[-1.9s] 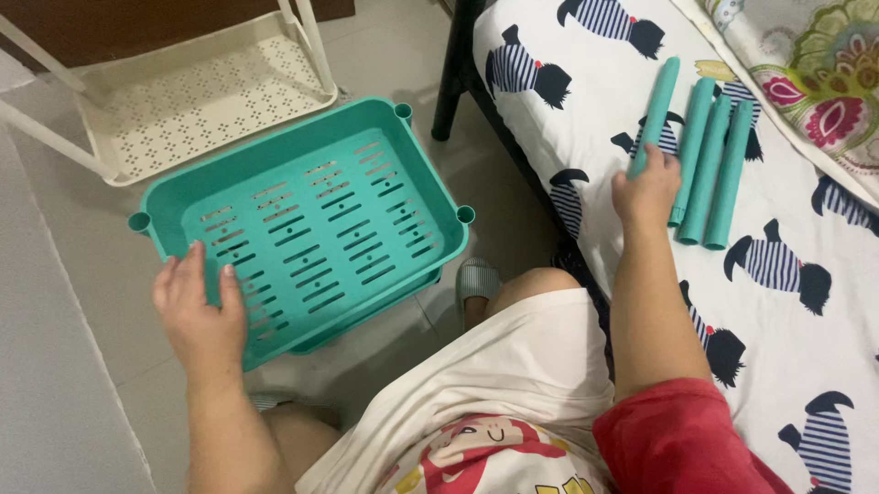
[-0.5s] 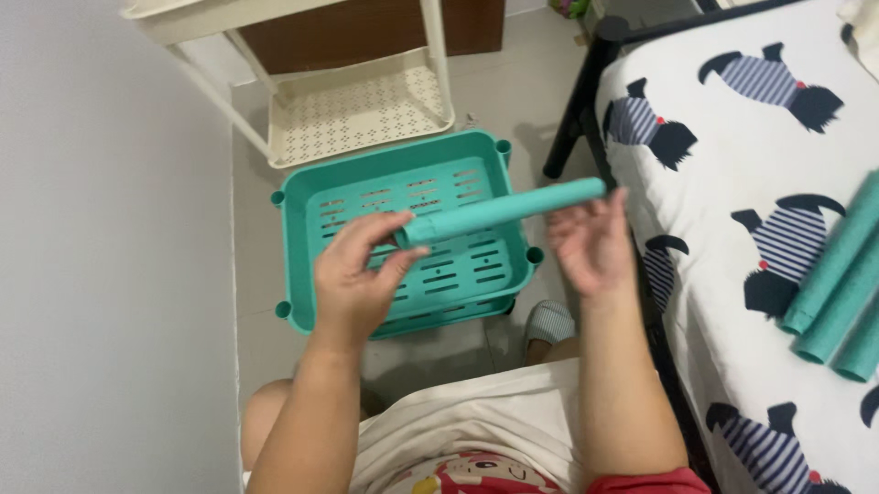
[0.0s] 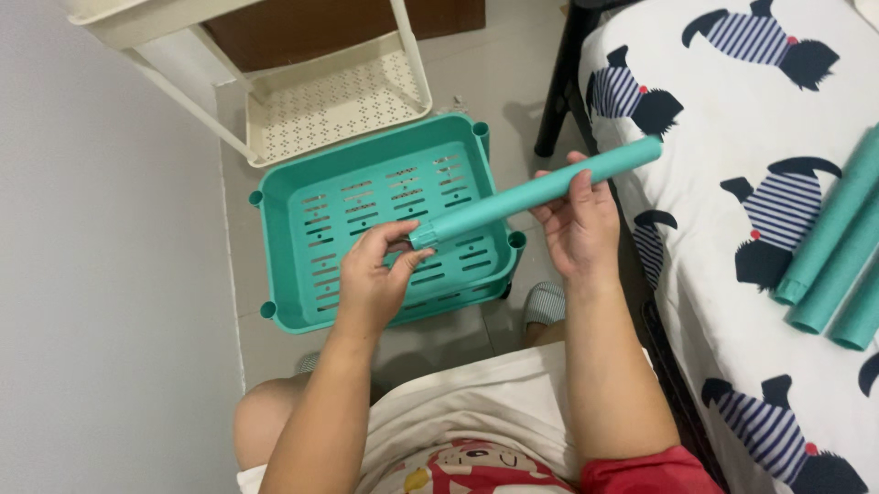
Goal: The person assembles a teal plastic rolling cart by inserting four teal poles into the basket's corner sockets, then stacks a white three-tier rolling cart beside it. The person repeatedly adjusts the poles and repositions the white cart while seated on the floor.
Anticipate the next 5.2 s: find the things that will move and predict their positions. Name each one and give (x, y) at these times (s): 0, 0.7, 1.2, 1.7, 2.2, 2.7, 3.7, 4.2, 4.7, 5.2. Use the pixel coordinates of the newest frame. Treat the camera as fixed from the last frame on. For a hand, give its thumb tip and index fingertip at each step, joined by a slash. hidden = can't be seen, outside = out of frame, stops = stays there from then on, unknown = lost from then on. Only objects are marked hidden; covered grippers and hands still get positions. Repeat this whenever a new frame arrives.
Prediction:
teal plastic basket cart: (382, 222) (357, 217) (334, 245) (341, 242) (348, 238) (342, 242) (344, 243) (356, 246) (329, 256) (324, 251)
teal plastic pole: (536, 192) (635, 139) (575, 139) (500, 87) (413, 96) (406, 97) (418, 54) (414, 70) stops
teal plastic pole: (831, 217) (831, 217) (831, 217) (831, 217) (831, 217) (831, 217) (831, 217) (831, 217) (790, 184) (747, 167)
left hand: (427, 252)/(410, 224) (444, 284)/(430, 283) (427, 310)/(409, 314) (431, 320)/(411, 322) (443, 319)/(419, 321) (445, 318)/(425, 321) (451, 323)/(428, 324) (463, 316)/(442, 318) (437, 317)/(424, 291) (394, 319)/(365, 317)
right hand: (589, 173)/(574, 158) (576, 168)/(599, 149) (529, 158)/(551, 136) (480, 122)/(500, 100) (447, 117)/(468, 95) (450, 113)/(465, 83) (443, 93)/(453, 108) (473, 148)/(500, 109) (734, 232)/(761, 204) (722, 199)/(786, 164)

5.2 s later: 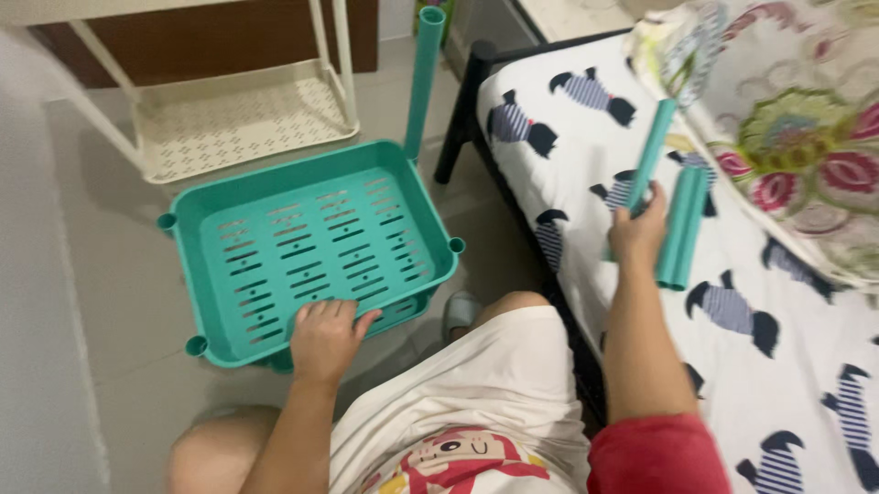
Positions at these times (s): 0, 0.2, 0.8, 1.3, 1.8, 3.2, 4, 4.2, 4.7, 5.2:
teal plastic basket cart: (310, 252) (299, 248) (308, 235) (310, 235) (311, 233) (322, 233) (331, 231) (338, 230) (345, 229) (353, 227)
teal plastic pole: (643, 176) (583, 182) (542, 201) (483, 178) (495, 173) (504, 157) stops
teal plastic pole: (676, 226) (676, 226) (676, 226) (676, 226) (676, 226) (698, 215) (703, 233) (688, 226) (453, 312) (348, 262)
left hand: (378, 314)/(350, 315) (378, 306)/(354, 300) (387, 300)/(361, 291) (388, 300)/(361, 294) (391, 302)/(367, 297) (374, 304)/(361, 294) (364, 311)/(352, 298) (364, 311)/(353, 297) (439, 330)/(451, 286) (353, 275)/(328, 263)
right hand: (620, 209)/(657, 182) (564, 219)/(596, 185) (507, 208)/(528, 190) (471, 203)/(485, 162) (489, 160)/(497, 170) (665, 247)/(693, 229) (677, 267)/(709, 255) (672, 259)/(698, 246) (514, 334)/(486, 300) (477, 234)/(476, 195)

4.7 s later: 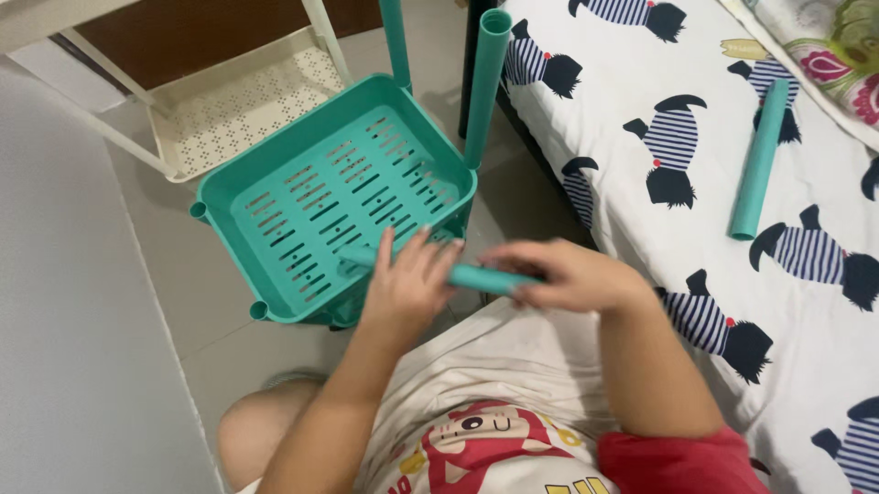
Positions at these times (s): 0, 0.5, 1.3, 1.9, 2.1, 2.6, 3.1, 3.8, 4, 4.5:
teal plastic basket cart: (336, 199) (356, 196) (357, 194) (348, 195) (352, 197) (345, 199) (286, 241) (321, 221) (315, 220) (317, 230)
teal plastic pole: (394, 34) (394, 34) (394, 34) (394, 34) (394, 34) (394, 34) (394, 34) (413, 135) (409, 127) (415, 134)
teal plastic pole: (485, 89) (485, 89) (476, 114) (481, 115) (479, 119) (466, 136) (352, 316) (355, 335) (360, 333) (369, 333)
teal plastic pole: (446, 273) (368, 226) (313, 238) stops
left hand: (449, 292)/(452, 246) (367, 244)/(342, 235) (454, 236)/(440, 239) (455, 234)/(440, 240) (452, 238)/(437, 242) (447, 243)/(434, 245) (390, 316)/(363, 286) (421, 315)/(398, 320) (423, 307)/(403, 316) (427, 311)/(406, 320)
right hand: (524, 290)/(492, 257) (486, 188)/(481, 145) (445, 147)/(458, 153) (455, 139)/(461, 152) (450, 169)/(455, 169) (450, 158)/(454, 169) (433, 158)/(433, 115) (395, 180)/(415, 190) (400, 160)/(405, 169) (399, 182)/(413, 189)

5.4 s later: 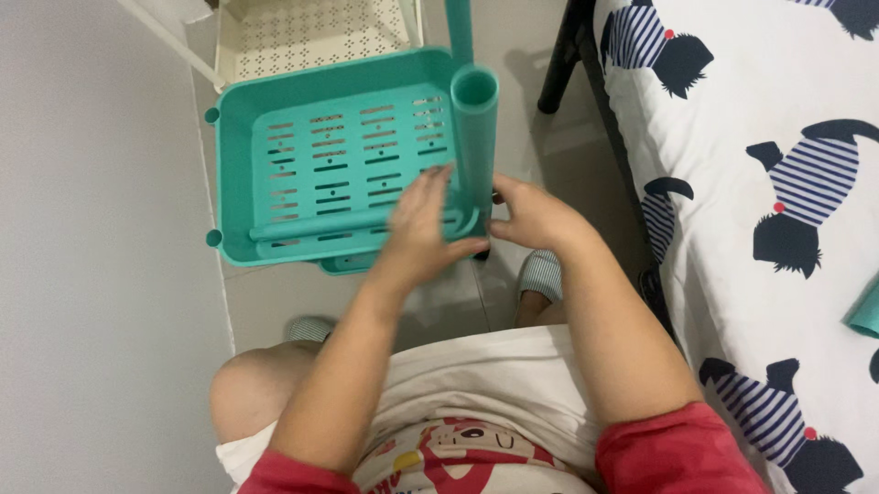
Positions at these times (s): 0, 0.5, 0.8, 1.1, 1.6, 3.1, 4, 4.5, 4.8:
teal plastic basket cart: (346, 161) (336, 168) (330, 168) (328, 173) (375, 175) (365, 170) (372, 176) (375, 173) (376, 169)
teal plastic pole: (336, 222) (336, 222) (336, 222) (336, 222) (388, 233) (163, 258) (132, 277) (152, 261) (137, 267)
left hand: (480, 245)/(446, 169) (406, 247)/(395, 248) (404, 245)/(394, 246) (407, 240)/(397, 243) (411, 215)/(396, 186) (254, 238)/(250, 248) (225, 255)/(219, 261) (217, 228)/(231, 243) (224, 239)/(219, 248)
right hand: (494, 226)/(478, 175) (461, 226)/(462, 210) (464, 206)/(463, 203) (464, 212)/(475, 182) (499, 200)/(509, 210) (392, 253)/(403, 244) (382, 265)/(403, 250) stops

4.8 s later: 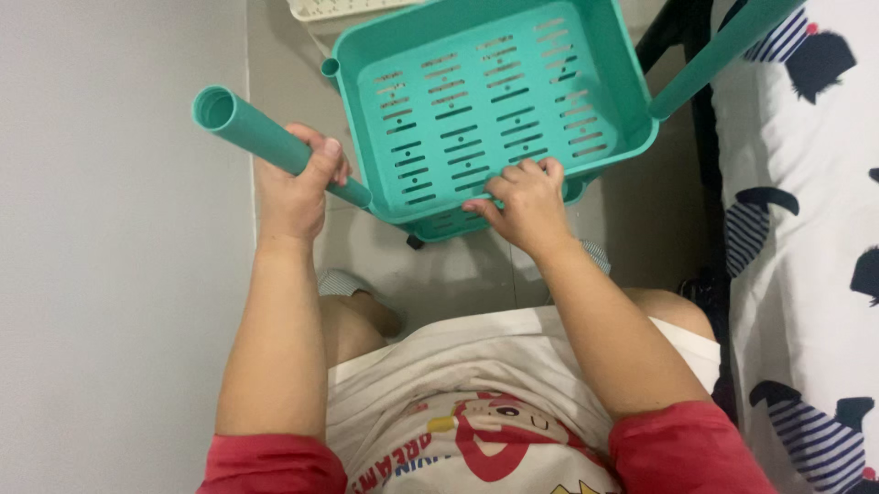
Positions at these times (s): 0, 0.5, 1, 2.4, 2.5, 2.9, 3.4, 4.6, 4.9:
teal plastic basket cart: (490, 104) (490, 108) (489, 103) (447, 145) (445, 140) (388, 133) (404, 109) (382, 102) (380, 102)
teal plastic pole: (277, 147) (283, 159) (279, 147) outside stops
teal plastic pole: outside outside outside outside outside outside outside (822, 135) (859, 128)
left hand: (339, 141)/(327, 149) (323, 142)/(314, 153) (315, 124)/(302, 138) (456, 285)/(439, 278) (466, 276)/(446, 276) (497, 254)/(485, 205) (496, 217)/(492, 207) (505, 190)/(495, 185) (505, 192)/(495, 187)
right hand: (466, 207)/(491, 195) (466, 209)/(492, 199) (465, 208)/(491, 199) (576, 156)/(578, 142) (592, 145)/(588, 133) (540, 183)/(546, 189) (571, 187)/(590, 154) outside outside

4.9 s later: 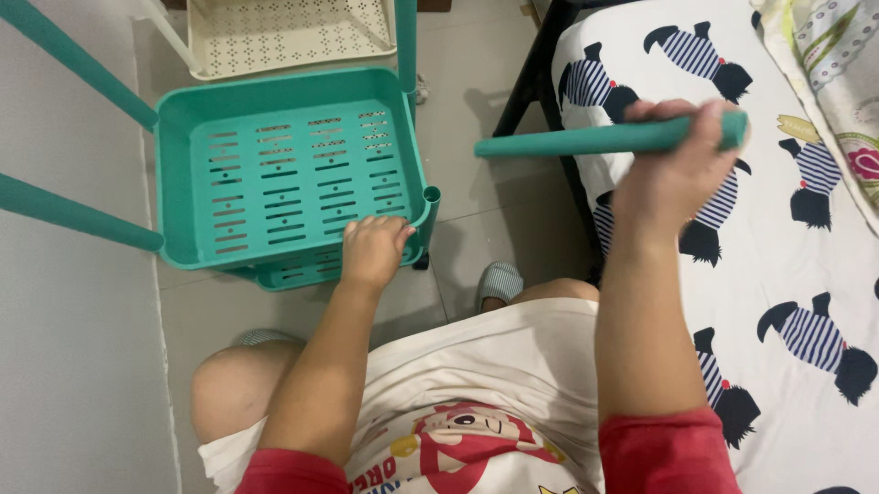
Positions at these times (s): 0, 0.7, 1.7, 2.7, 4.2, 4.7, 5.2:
teal plastic basket cart: (288, 167) (276, 166) (293, 164) (289, 177) (276, 167) (210, 190) (170, 195)
teal plastic pole: (611, 139) (440, 104) (484, 117) (510, 117) (481, 141) (371, 223) (371, 223)
left hand: (413, 230)/(404, 227) (419, 235)/(406, 223) (429, 240)/(409, 237) (435, 239)/(415, 241) (381, 264)/(357, 231) (342, 289)/(327, 275) (239, 331)/(224, 286)
right hand: (717, 113)/(708, 110) (440, 119)/(443, 100) (445, 157)/(457, 162) (458, 139)/(466, 155) (423, 153)/(430, 167) (385, 114)/(381, 78) (403, 117)/(403, 108)

